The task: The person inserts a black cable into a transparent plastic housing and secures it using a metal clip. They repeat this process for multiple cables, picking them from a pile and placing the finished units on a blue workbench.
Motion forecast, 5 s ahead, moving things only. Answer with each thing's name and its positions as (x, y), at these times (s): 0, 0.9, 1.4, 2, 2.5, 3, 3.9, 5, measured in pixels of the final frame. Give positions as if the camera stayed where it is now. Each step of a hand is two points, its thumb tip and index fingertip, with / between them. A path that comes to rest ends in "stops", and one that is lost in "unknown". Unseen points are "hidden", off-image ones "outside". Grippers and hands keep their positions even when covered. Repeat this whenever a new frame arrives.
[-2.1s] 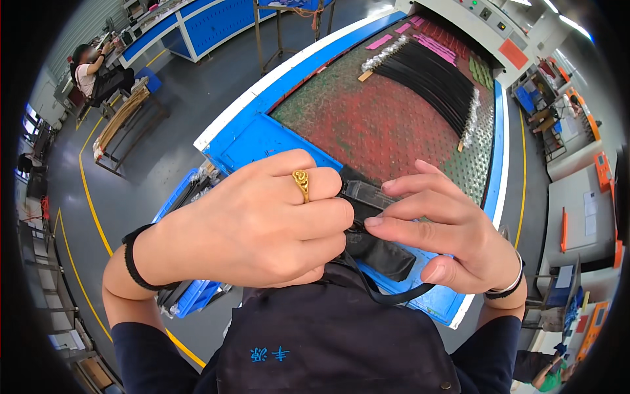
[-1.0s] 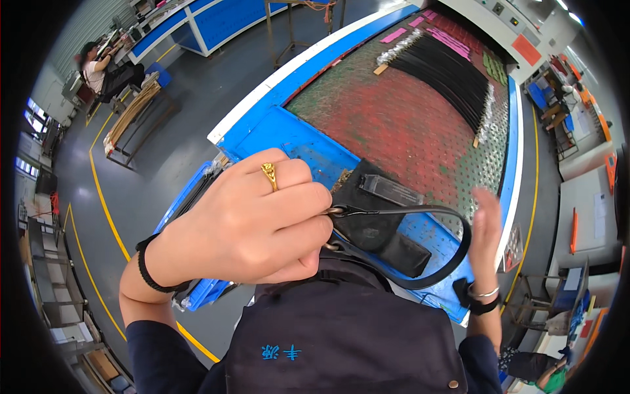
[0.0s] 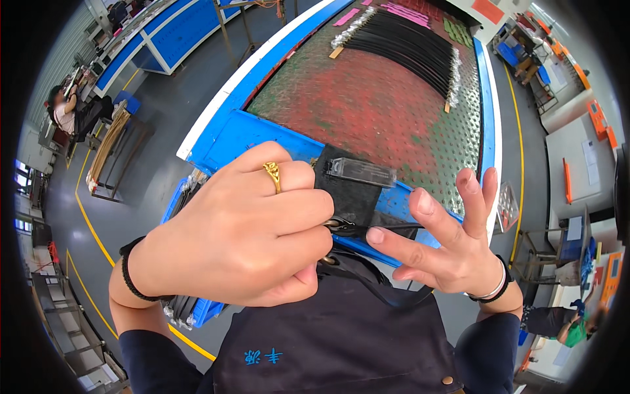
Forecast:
black leather strap with metal clips: (408, 226) (436, 226) (396, 276) (395, 277) (394, 281) (391, 287) (449, 241) (310, 26)
left hand: (281, 249)/(299, 246) (307, 243)/(304, 222) (316, 259)/(313, 235) (312, 263)/(315, 239) (303, 260)/(309, 241) (301, 262)/(307, 246) (279, 226)/(293, 211) (225, 172)/(222, 166)
right hand: (392, 279)/(373, 235) (442, 215)/(441, 204) (409, 285)/(385, 229) (408, 284)/(388, 227) (407, 296)/(385, 232) (402, 294)/(385, 232) (457, 198)/(451, 180) (383, 260)/(386, 245)

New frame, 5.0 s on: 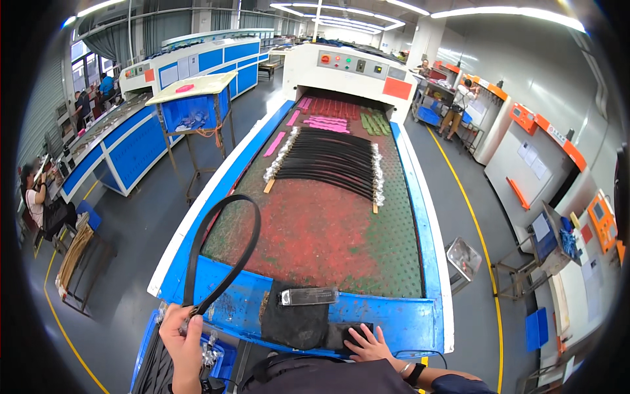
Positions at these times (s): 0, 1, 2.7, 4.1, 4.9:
black leather strap with metal clips: (239, 197) (204, 219) (292, 268) (304, 251) (230, 262)
transparent plastic housing with roller tip: (309, 295) (308, 297) (315, 336) (366, 321) (308, 296)
left hand: (201, 317)/(197, 312) (182, 332)/(178, 328) (256, 355)/(258, 346) (251, 358)/(253, 347) (206, 327)/(202, 330)
right hand: (351, 357)/(349, 344) (326, 305)/(327, 286) (382, 333)/(386, 267) (427, 310)/(417, 257) (330, 295)/(336, 281)

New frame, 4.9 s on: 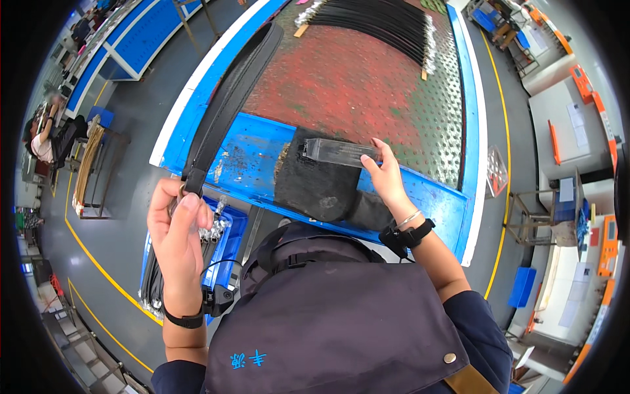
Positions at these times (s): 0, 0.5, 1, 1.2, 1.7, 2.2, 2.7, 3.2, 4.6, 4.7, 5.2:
black leather strap with metal clips: (236, 87) (330, 15) outside outside outside (357, 61) (385, 93) (378, 56) (400, 72) (397, 69) (410, 75)
left hand: (191, 193)/(187, 199) (258, 204)/(242, 202) (294, 221)/(296, 211) (295, 223)/(296, 214) (288, 217)/(286, 212) (245, 215)/(239, 210) (266, 243)/(261, 236) (249, 238)/(249, 225) (259, 250)/(265, 240) (257, 248)/(263, 238) (266, 239)/(271, 234)
right hand: (366, 158)/(374, 142) (369, 224)/(366, 211) (346, 267)/(327, 223) (348, 274)/(327, 232) (391, 287)/(364, 231) (382, 225)/(381, 211) (358, 265)/(339, 228) (381, 223)/(381, 211) (414, 262)/(403, 218) (408, 253)/(402, 215) (374, 226)/(378, 212)

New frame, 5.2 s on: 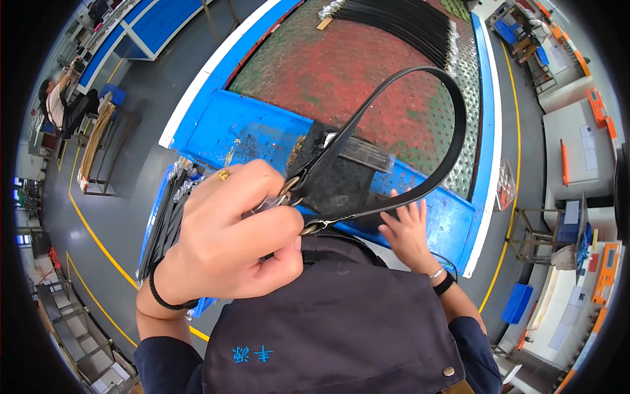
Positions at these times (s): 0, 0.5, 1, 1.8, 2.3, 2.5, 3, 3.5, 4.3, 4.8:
black leather strap with metal clips: (445, 79) (460, 95) (459, 94) (362, 64) (345, 46) (348, 37) (361, 161) (364, 134) (466, 117) (277, 62)
left hand: (277, 236)/(285, 231) (286, 251)/(297, 242) (284, 253)/(295, 244) (244, 130)/(253, 151) (222, 145)/(227, 158) (225, 145)/(230, 160) (293, 177)/(295, 202) (277, 200)/(266, 151) (286, 192)/(289, 180) (205, 156)/(209, 162)
right hand: (383, 228)/(388, 214) (387, 286)/(376, 234) (418, 251)/(396, 198) (384, 232)/(387, 222) (377, 235)/(381, 220) (392, 215)/(396, 194) (379, 183)/(374, 163) (383, 157)/(381, 146) (372, 173)/(372, 155) (378, 178)/(391, 149)

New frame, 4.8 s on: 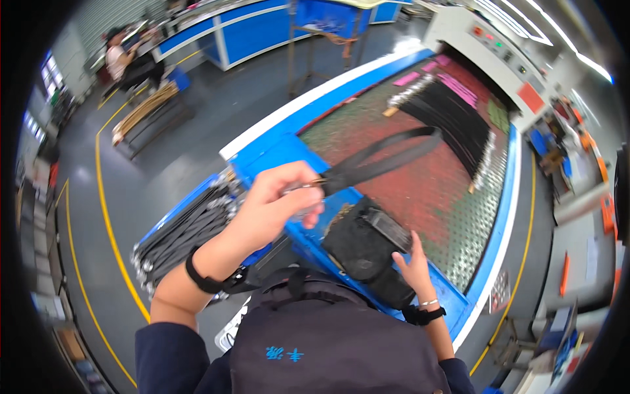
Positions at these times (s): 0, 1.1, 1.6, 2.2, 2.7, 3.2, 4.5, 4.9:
black leather strap with metal clips: (389, 156) (414, 217) (401, 290) (404, 296) (407, 288) (391, 284) (442, 224) (456, 227)
transparent plastic housing with roller tip: (388, 229) (478, 235) (466, 248) (469, 248) (486, 251) (485, 257) (387, 229) (387, 229)
left hand: (319, 191)/(316, 196) (323, 245)/(318, 244) (335, 266)/(328, 267) (333, 269)/(332, 266) (336, 274)/(334, 272) (332, 281)/(331, 282) (326, 269)/(322, 264) (346, 269)/(352, 267)
right hand: (397, 254)/(413, 234) (519, 256)/(517, 205) (507, 266)/(505, 206) (506, 268)/(507, 210) (518, 269)/(513, 216) (514, 273)/(510, 214) (385, 297)/(387, 291) (398, 332)/(410, 299)

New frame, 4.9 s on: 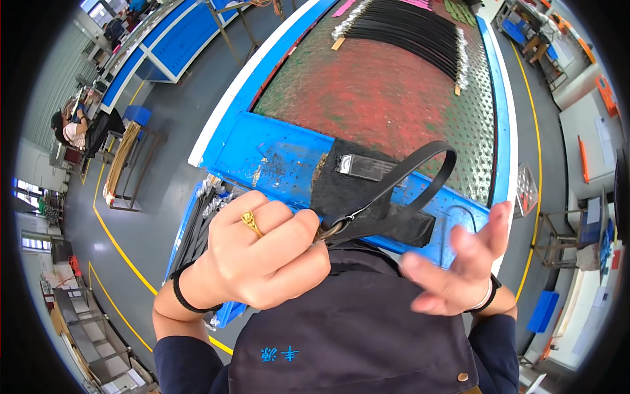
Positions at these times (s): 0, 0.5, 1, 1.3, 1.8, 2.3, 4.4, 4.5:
black leather strap with metal clips: (435, 149) (440, 164) (440, 172) (430, 181) (417, 186) (418, 208) (396, 253) (396, 250)
left hand: (302, 249)/(301, 248) (317, 253)/(315, 259) (324, 262)/(324, 254) (324, 254)/(322, 252) (260, 224)/(259, 223) (291, 255)/(298, 253) (317, 280)/(309, 281) (318, 282)/(309, 283)
right hand: (401, 303)/(400, 262) (392, 294)/(373, 247) (401, 288)/(386, 246) (421, 297)/(393, 250) (421, 236)/(421, 225) (409, 281)/(391, 234) (425, 289)/(396, 236) (425, 284)/(395, 231)

